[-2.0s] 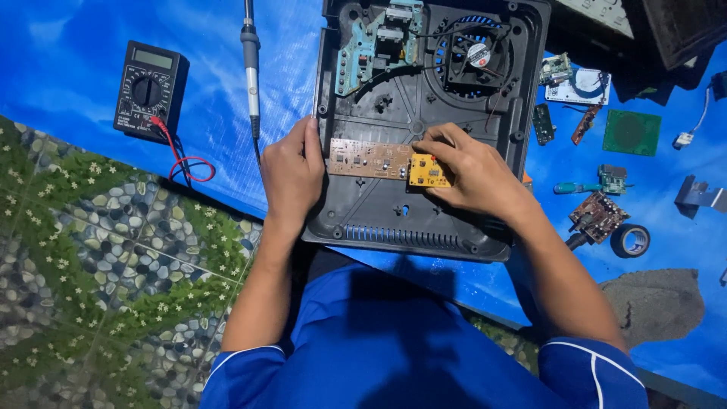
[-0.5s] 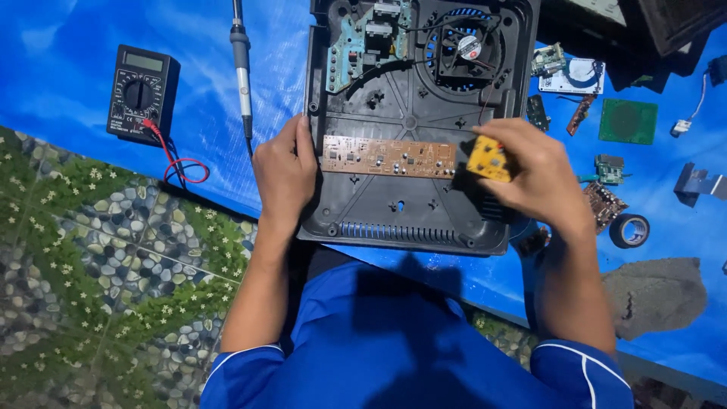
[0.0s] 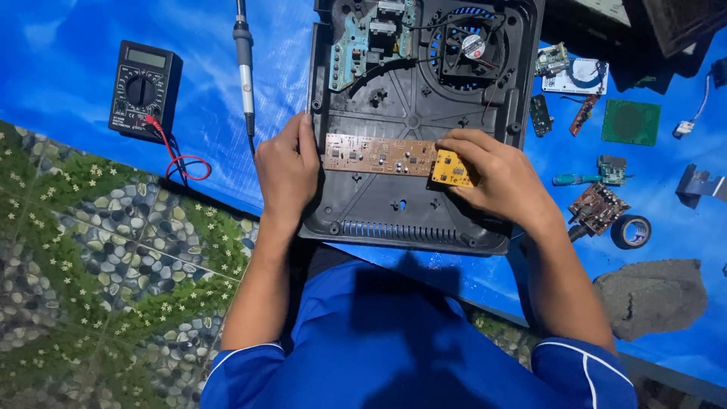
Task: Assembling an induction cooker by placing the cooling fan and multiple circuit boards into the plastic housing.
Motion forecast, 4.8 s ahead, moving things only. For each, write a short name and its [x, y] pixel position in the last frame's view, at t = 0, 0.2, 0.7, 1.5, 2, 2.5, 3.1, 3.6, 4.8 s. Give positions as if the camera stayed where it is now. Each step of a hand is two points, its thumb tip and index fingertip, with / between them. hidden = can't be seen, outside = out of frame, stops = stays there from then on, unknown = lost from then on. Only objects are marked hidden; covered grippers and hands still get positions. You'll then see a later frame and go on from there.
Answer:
yellow circuit board: [453, 169] [454, 169] [454, 168] [343, 115] [344, 117] [343, 117] [344, 117] [360, 118] [360, 120]
right hand: [456, 188]/[444, 143] [456, 188]/[443, 143] [454, 188]/[442, 142] [360, 133]/[349, 82] [366, 122]/[356, 105] [366, 121]/[357, 105] [369, 121]/[355, 105] [402, 125]/[394, 92] [400, 123]/[395, 106]

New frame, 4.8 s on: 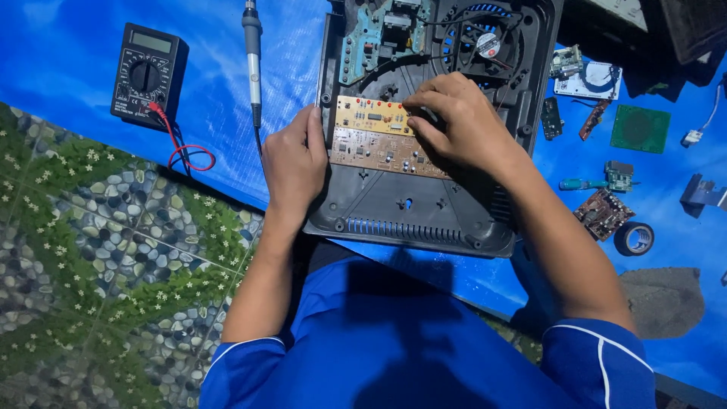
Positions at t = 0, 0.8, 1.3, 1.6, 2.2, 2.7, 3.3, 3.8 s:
square brown circuit board: [603, 214] [603, 214] [603, 214] [603, 214] [603, 214] [615, 220] [623, 213] [583, 146]
left hand: [313, 116]/[316, 108] [313, 116]/[316, 110] [314, 120]/[320, 139] [320, 125]/[316, 148] [317, 126]/[309, 155] [311, 126]/[303, 162] [315, 130]/[309, 144] [315, 122]/[311, 151]
right hand: [414, 121]/[409, 103] [425, 112]/[422, 88] [575, 147]/[603, 105] [572, 185]/[593, 158] [628, 205]/[654, 180] [619, 225]/[642, 204] [644, 224]/[663, 207] [591, 145]/[602, 120]

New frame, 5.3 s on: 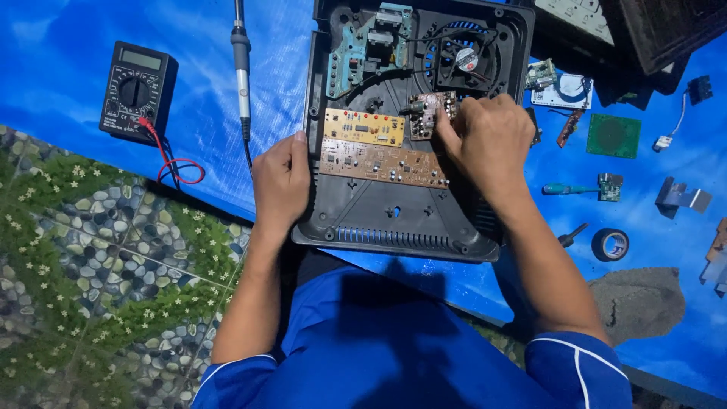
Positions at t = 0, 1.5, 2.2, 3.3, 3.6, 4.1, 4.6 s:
square brown circuit board: [432, 116] [426, 119] [422, 128] stops
right hand: [444, 111]/[466, 134] [440, 133]/[436, 122] [434, 134]/[433, 115] [436, 135]/[436, 118] [437, 135]/[436, 117] [466, 131]/[462, 104] [439, 155]/[442, 106]

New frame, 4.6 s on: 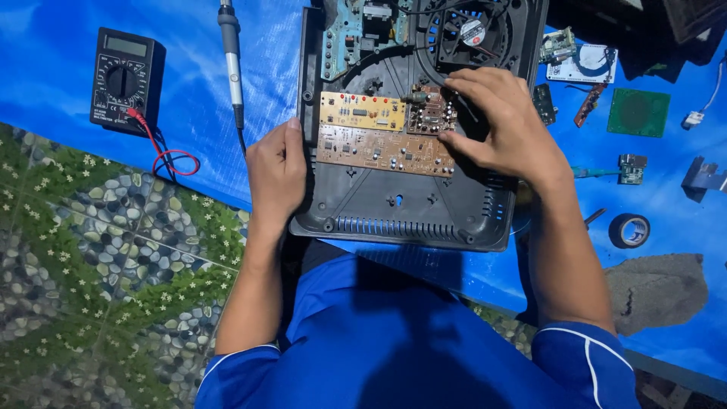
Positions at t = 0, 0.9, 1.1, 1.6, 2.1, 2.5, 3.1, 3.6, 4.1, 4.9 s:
right hand: [445, 137]/[449, 82] [447, 136]/[450, 87] [447, 136]/[449, 89] [421, 174]/[429, 129] [419, 174]/[418, 150] [422, 171]/[417, 147] [444, 163]/[445, 131] [468, 135]/[470, 105] [459, 135]/[467, 91] [642, 177]/[674, 149]

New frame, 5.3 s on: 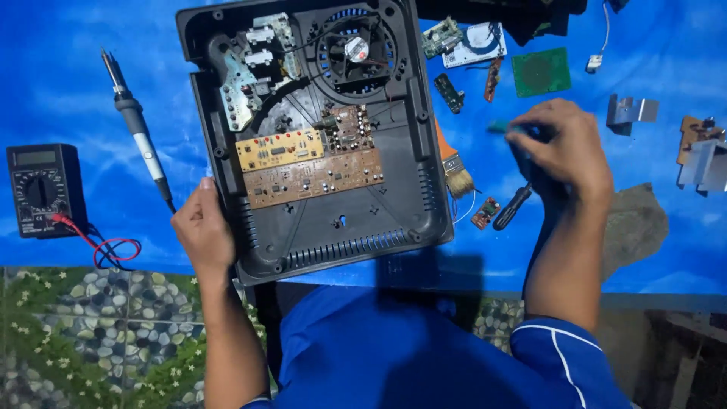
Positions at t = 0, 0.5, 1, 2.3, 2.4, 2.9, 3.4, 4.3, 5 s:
teal screwdriver: [502, 128] [529, 110] stops
tiny orange-brown circuit board: [486, 212] [490, 212] [496, 158] [491, 125] [487, 131] hidden hidden [463, 146] [463, 146]
narrow dark circuit board: [450, 93] [450, 93] [450, 93] [450, 93] [450, 93] [453, 86] [441, 88] [289, 92] [292, 91]
left hand: [205, 183]/[220, 210] [204, 187]/[215, 219] [209, 183]/[219, 210] [204, 183]/[218, 208] [203, 184]/[216, 213] [195, 181]/[214, 230] [197, 181]/[219, 224] [201, 181]/[221, 204] [197, 181]/[217, 207]
right hand: [511, 139]/[517, 121] [495, 230]/[492, 188] [494, 170]/[508, 146] [493, 136]/[509, 119] [489, 140]/[506, 125] [444, 105]/[449, 77] [450, 99]/[443, 90] [313, 99]/[291, 82] [317, 88]/[297, 72]

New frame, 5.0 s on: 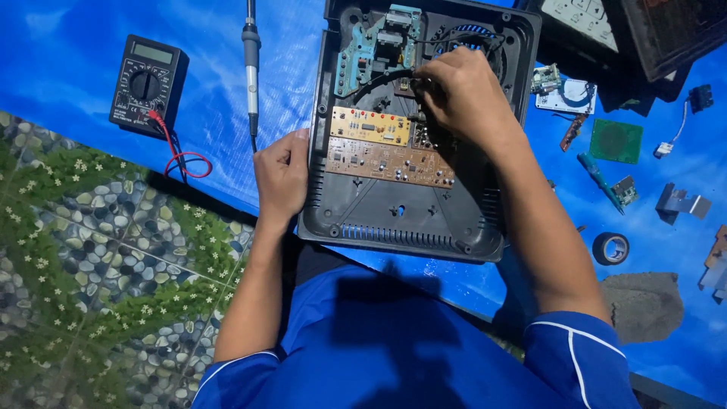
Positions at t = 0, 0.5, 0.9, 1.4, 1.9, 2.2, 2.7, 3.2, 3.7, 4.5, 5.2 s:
narrow dark circuit board: [406, 87] [399, 91] [397, 90] [401, 90] [400, 91] [404, 91] [409, 105] [407, 109] [407, 109] [447, 92] [565, 171]
right hand: [431, 92]/[422, 72] [422, 99]/[413, 80] [420, 97]/[408, 80] [461, 68]/[446, 45] [416, 94]/[421, 82] [427, 83]/[421, 69] [423, 95]/[415, 79] [421, 99]/[410, 82] [418, 97]/[408, 80] [468, 82]/[461, 65] [567, 195]/[577, 175]

